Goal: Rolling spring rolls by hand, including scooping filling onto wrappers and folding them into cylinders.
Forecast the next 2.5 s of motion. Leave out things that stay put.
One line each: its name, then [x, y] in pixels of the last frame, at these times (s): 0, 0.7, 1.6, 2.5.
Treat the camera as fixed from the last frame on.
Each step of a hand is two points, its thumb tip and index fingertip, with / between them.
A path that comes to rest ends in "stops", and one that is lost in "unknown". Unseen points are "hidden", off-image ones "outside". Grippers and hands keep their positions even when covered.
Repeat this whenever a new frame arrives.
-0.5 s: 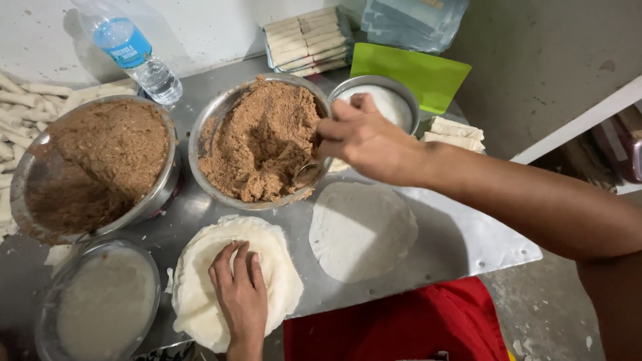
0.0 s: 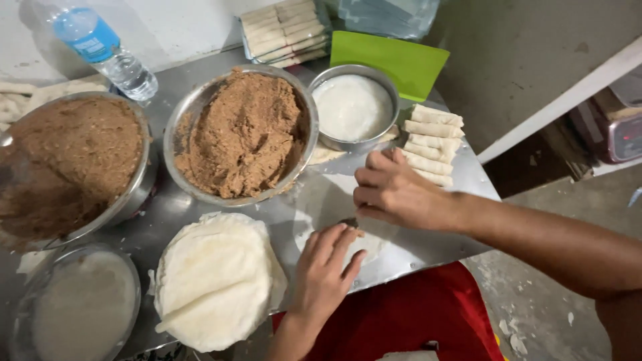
metal spoon: [352, 221] [357, 219] [290, 150] [296, 146]
left hand: [362, 250]/[351, 233] [342, 274]/[340, 257] [320, 208]/[321, 205] [320, 253]/[326, 236]
right hand: [352, 210]/[366, 200] [375, 208]/[387, 208] [328, 154]/[327, 153] [378, 230]/[363, 218]

